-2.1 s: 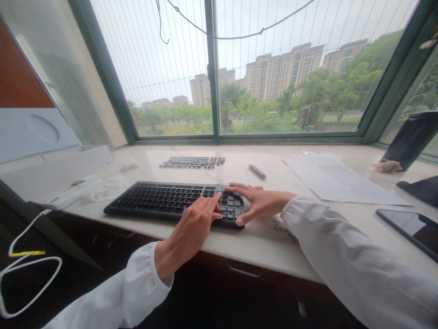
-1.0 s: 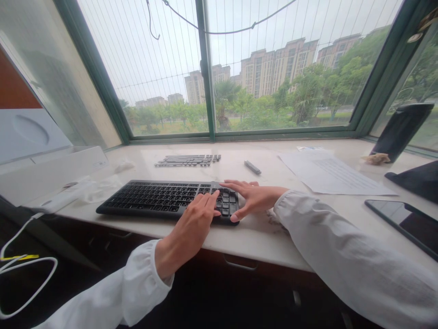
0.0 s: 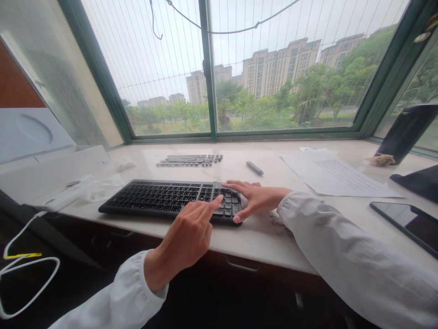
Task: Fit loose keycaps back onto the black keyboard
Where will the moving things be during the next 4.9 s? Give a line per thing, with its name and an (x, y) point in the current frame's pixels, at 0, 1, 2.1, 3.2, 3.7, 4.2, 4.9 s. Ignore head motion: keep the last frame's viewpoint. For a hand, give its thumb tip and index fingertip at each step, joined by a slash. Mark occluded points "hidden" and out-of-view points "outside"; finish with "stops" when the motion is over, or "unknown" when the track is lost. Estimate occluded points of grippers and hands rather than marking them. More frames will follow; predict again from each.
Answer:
small dark keycap: hidden hidden (209, 156) (215, 160) (215, 162) (201, 185) (201, 191)
left hand: (206, 220)/(225, 198) (217, 226)/(228, 200) (202, 153)/(200, 158) (200, 161)/(199, 165) (202, 160)/(201, 166) (213, 171)/(209, 179) (214, 173)/(209, 181)

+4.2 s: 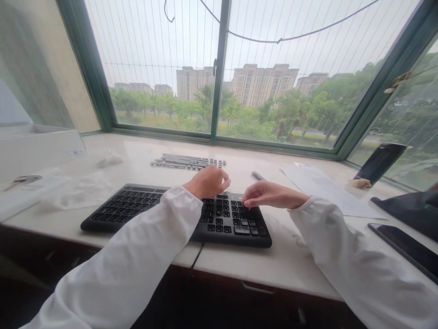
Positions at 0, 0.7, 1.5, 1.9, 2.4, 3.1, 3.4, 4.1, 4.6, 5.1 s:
small dark keycap: (243, 204) (241, 210) (240, 210) (239, 211) (241, 213) (238, 208) (238, 214) stops
right hand: (247, 206)/(243, 208) (241, 214)/(242, 215) (239, 214)/(243, 216) (239, 213)/(242, 213) (242, 214)/(241, 213) (241, 211)/(240, 209) (244, 216)/(239, 214) (244, 217)/(244, 215) stops

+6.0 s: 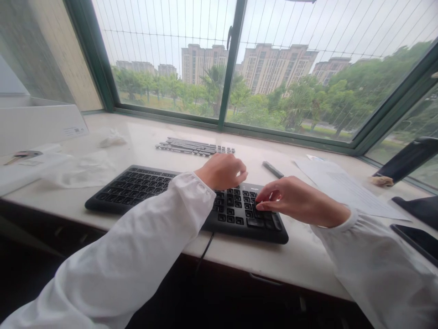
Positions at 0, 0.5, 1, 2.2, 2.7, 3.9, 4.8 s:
left hand: (246, 173)/(236, 179) (247, 173)/(236, 179) (246, 173)/(236, 179) (258, 204)/(249, 202) (258, 204)/(249, 203) (258, 201)/(250, 200) (257, 208)/(252, 203)

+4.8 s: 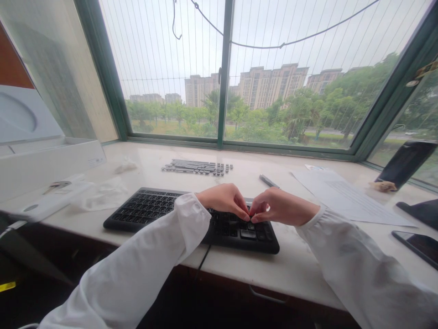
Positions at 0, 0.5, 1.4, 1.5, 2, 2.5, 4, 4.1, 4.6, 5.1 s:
small dark keycap: hidden hidden hidden (230, 169) (230, 169) (230, 169) (246, 205) (247, 207) (249, 211) (249, 211)
left hand: (249, 220)/(247, 216) (252, 220)/(244, 216) (252, 216)/(242, 210) (249, 205)/(239, 202) (229, 189)/(224, 187) (222, 182)/(218, 185) (230, 182)/(226, 186) (231, 182)/(227, 187) (243, 196)/(240, 200) (249, 209)/(245, 209)
right hand: (252, 221)/(251, 220) (252, 221)/(253, 220) (251, 215)/(254, 213) (249, 211)/(251, 210) (249, 206)/(251, 207) (242, 170)/(244, 170) (249, 206)/(249, 206) (250, 209)/(250, 209) (252, 215)/(254, 213) (251, 215)/(253, 214)

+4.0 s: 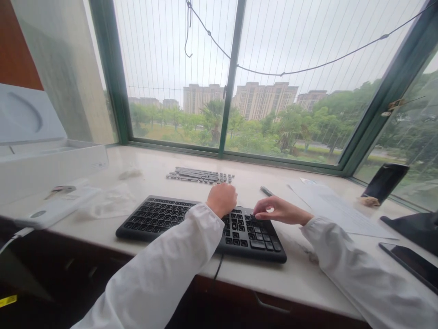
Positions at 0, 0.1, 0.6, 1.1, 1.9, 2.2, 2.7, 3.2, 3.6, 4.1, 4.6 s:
left hand: (236, 193)/(231, 196) (238, 192)/(234, 197) (250, 207)/(246, 210) (257, 219)/(251, 219) (257, 221)/(251, 219) (257, 222)/(252, 219) (257, 224)/(252, 222) stops
right hand: (257, 216)/(255, 216) (259, 220)/(256, 219) (260, 225)/(261, 223) (260, 225)/(260, 224) (259, 225)/(260, 225) stops

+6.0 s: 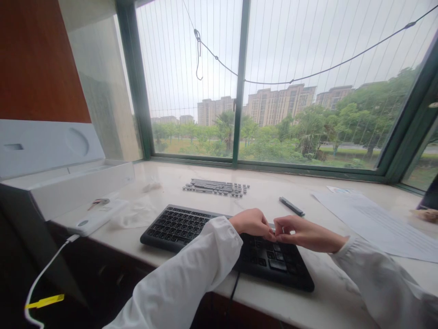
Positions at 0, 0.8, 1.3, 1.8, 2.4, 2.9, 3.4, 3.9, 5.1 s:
left hand: (277, 242)/(269, 238) (273, 233)/(269, 231) (273, 232)/(269, 231) (275, 238)/(270, 234) (276, 238)/(271, 235) (276, 241)/(269, 237) (275, 243)/(268, 237) (273, 242)/(266, 238) (237, 201)/(231, 199)
right hand: (276, 238)/(281, 240) (276, 241)/(276, 239) (276, 242)/(281, 242) (277, 241)/(279, 241) (275, 241)/(278, 241) (277, 241)/(279, 240) (278, 242)/(282, 240) (279, 242)/(281, 240) (267, 200)/(269, 201)

